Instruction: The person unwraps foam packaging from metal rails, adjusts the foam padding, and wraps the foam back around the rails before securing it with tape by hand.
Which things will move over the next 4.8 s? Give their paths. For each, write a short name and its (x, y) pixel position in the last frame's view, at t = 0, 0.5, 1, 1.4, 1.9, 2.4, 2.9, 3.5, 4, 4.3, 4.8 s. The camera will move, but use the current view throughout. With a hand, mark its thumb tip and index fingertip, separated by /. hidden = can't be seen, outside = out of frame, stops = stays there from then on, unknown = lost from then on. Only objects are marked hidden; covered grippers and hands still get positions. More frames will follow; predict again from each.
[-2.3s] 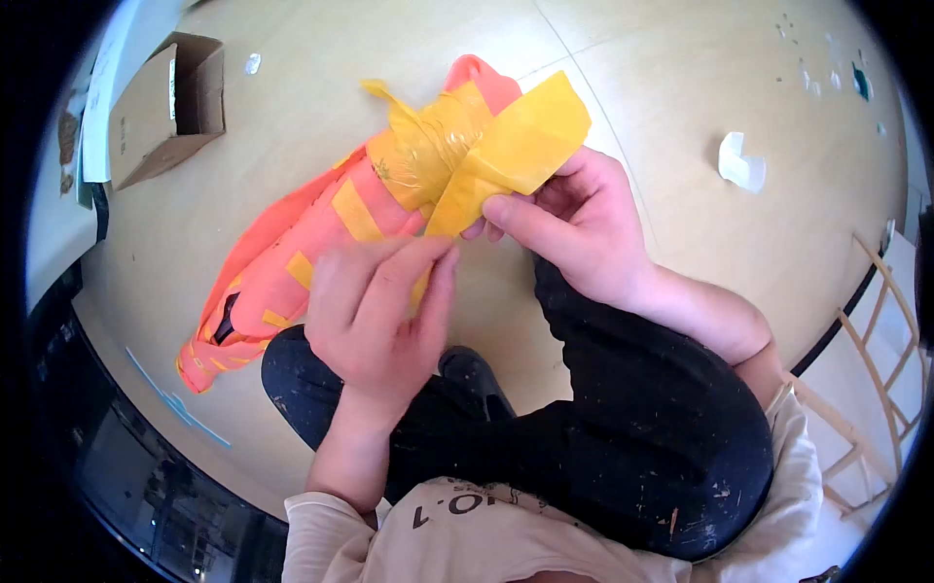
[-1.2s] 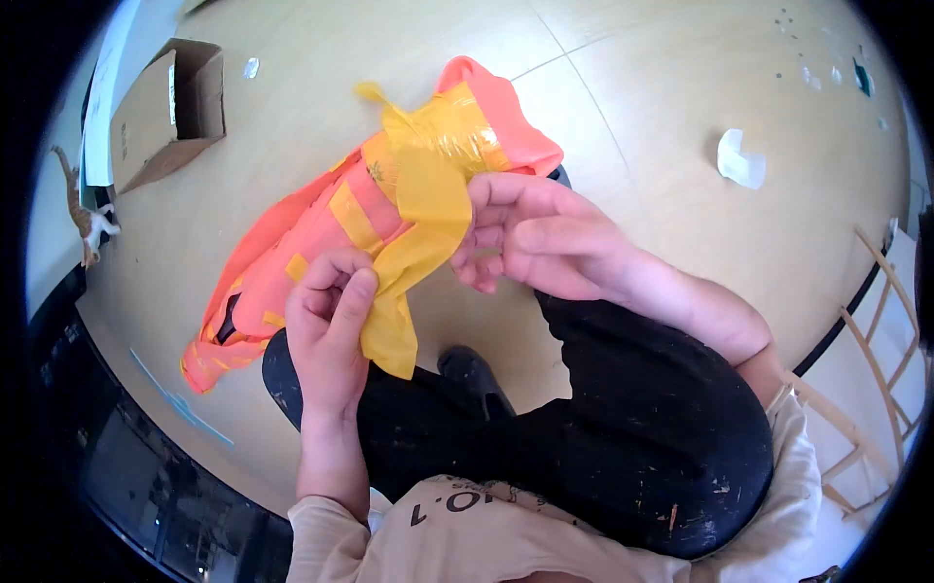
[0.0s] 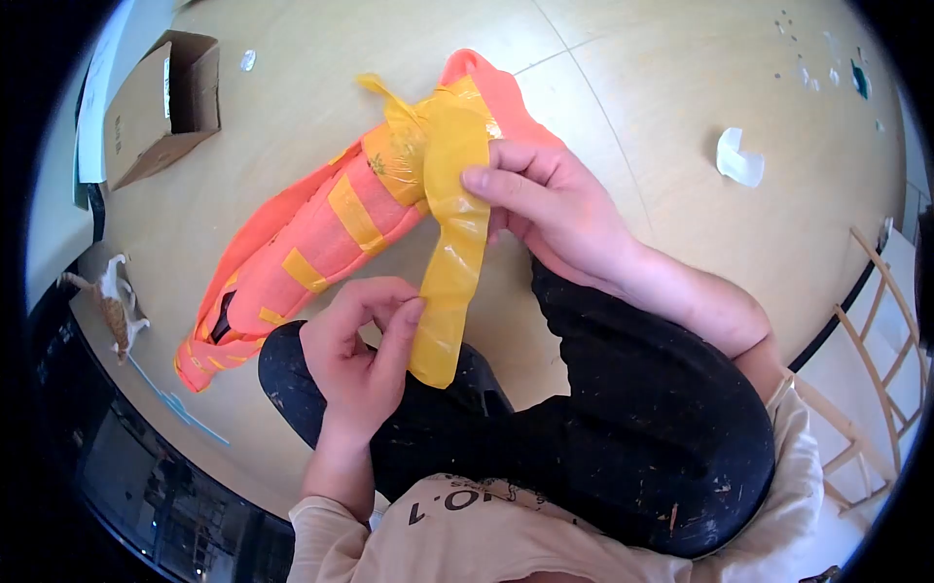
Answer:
wide yellow tape strip: (458, 240) (474, 228) (459, 224) (463, 255) (476, 238) (467, 230) (479, 268) (664, 210) (631, 206) (643, 240) (635, 319)
left hand: (413, 300)/(406, 296) (308, 361)/(353, 274) (443, 250)/(417, 266) (432, 275)/(422, 277) (389, 280)/(401, 281) (459, 280)/(439, 253) (485, 334)/(492, 316) (617, 446)/(631, 370) (559, 284)/(554, 274) (505, 276)/(513, 273) (559, 380)/(570, 362)
right hand: (470, 178)/(461, 201) (486, 179)/(485, 202) (463, 197)/(474, 224) (470, 205)/(478, 230) (485, 203)/(481, 212) (480, 234)/(471, 239) (496, 224)/(475, 176) (558, 105)/(538, 80) (658, 108)/(647, 78) (696, 222)/(684, 163) (704, 334)/(712, 325)

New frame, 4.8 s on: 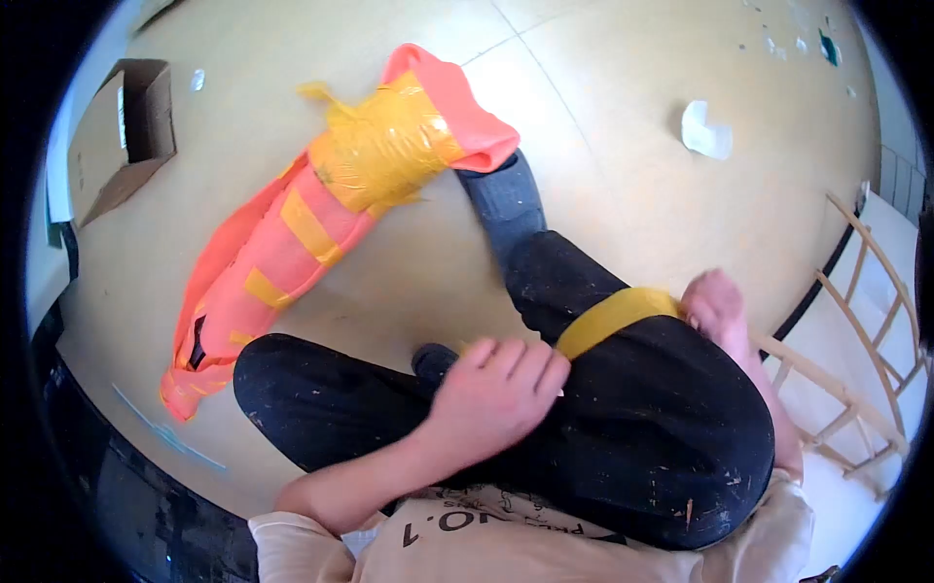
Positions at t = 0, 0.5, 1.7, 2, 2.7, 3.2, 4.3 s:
rail bundle wrapped in orange foam: (315, 213) (315, 213) (293, 234) (294, 240) (301, 232) (310, 219) (310, 219)
wide yellow tape strip: (606, 316) (570, 327) stops
yellow tape strip: hidden hidden (258, 205) (374, 359) (451, 384) (565, 357) (472, 189)
left hand: (530, 385)/(539, 366) (330, 161)/(309, 145) (336, 164)/(328, 134) (333, 159)/(330, 131) (448, 186)/(439, 115) (432, 157)/(420, 96) (445, 237)/(443, 198)
right hand: (684, 321)/(692, 312) (569, 142)/(569, 136) (395, 164)/(354, 128) (514, 327)/(471, 323) (551, 503)/(494, 512) (646, 316)/(581, 19) (558, 96)/outside

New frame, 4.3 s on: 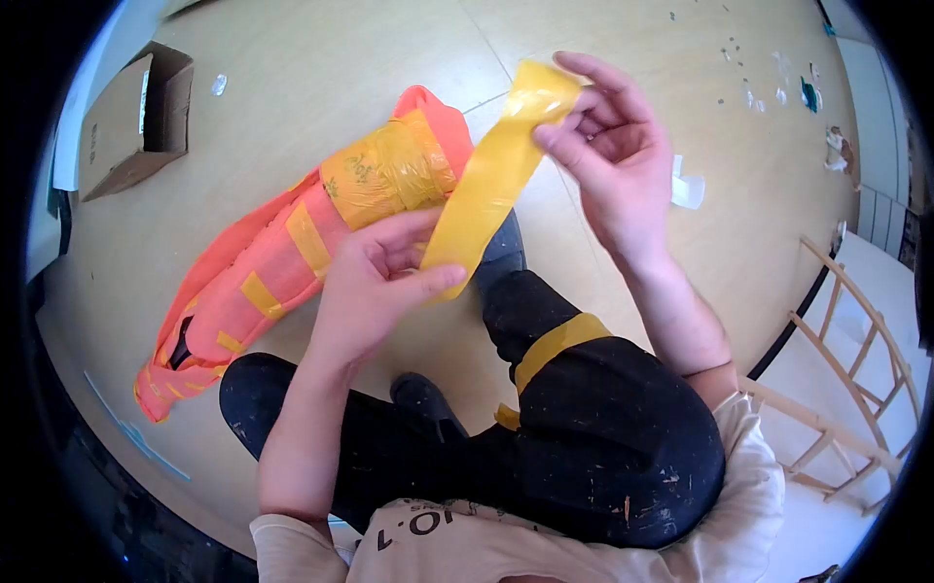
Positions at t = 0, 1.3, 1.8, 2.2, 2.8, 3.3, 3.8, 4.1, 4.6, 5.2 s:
rail bundle wrapped in orange foam: (309, 233) (309, 233) (312, 229) (309, 236) (311, 237) (304, 238) (319, 226) (317, 222) (321, 224) (328, 223)
yellow tape strip: (492, 175) (511, 236) (514, 224) (514, 224) (514, 224) (514, 224) (514, 224) (507, 231) (513, 252) (533, 284)
left hand: (447, 243)/(446, 213) (447, 287)/(432, 284) (393, 225)/(387, 153) (382, 217)/(388, 157) (407, 209)/(383, 153) (402, 214)/(382, 155) (412, 220)/(441, 199) (407, 225)/(421, 208) (409, 262)/(430, 234) (478, 255)/(489, 223)
right hand: (542, 136)/(562, 53) (575, 202)/(607, 171) (436, 218)/(431, 203) (438, 241)/(441, 222) (422, 212)/(429, 201) (441, 155)/(445, 118) (450, 115)/(453, 101) (527, 218)/(517, 207) (540, 257)/(539, 249) (558, 293)/(558, 275)

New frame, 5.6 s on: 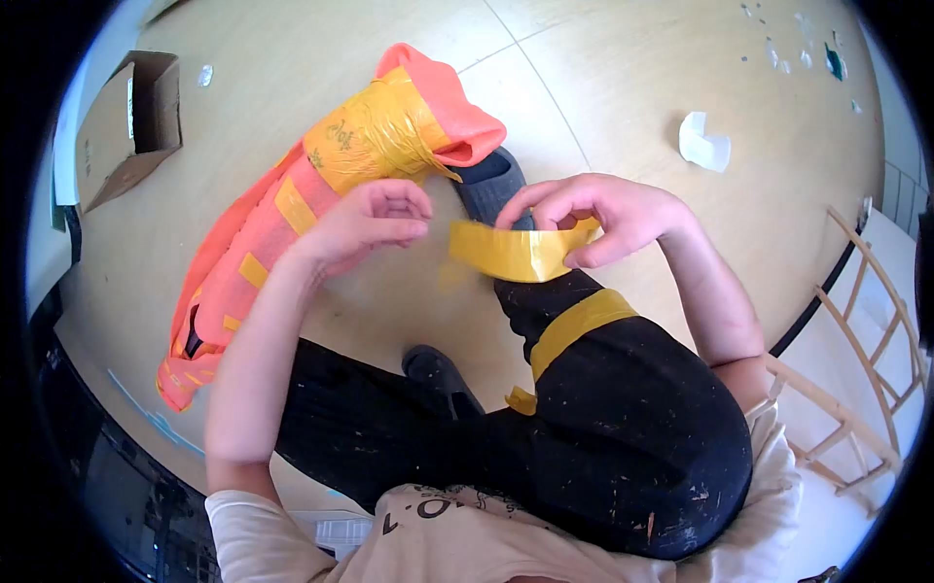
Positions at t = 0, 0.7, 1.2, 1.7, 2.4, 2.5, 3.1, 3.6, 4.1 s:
rail bundle wrapped in orange foam: (305, 204) (305, 204) (312, 208) (312, 205) (305, 210) (303, 206) (277, 198) (299, 175) (320, 211)
yellow tape strip: (522, 257) (462, 219) (445, 211) (432, 186) (434, 201) (437, 203) (420, 153) (431, 152) hidden
left hand: (422, 234)/(433, 213) (387, 168)/(379, 154) (395, 151)/(385, 128) (389, 133)/(388, 100) (382, 221)/(380, 150) (381, 212)/(373, 138) (335, 163)/(330, 73) (360, 82)/(350, 73) (372, 147)/(369, 88)
right hand: (576, 267)/(582, 251) (514, 274)/(499, 253) (461, 246)/(465, 236) (427, 178)/(429, 149) (426, 179)/(425, 157) (428, 184)/(432, 164) (404, 143)/(417, 136) (417, 121)/(435, 112) (401, 82)/(385, 65)

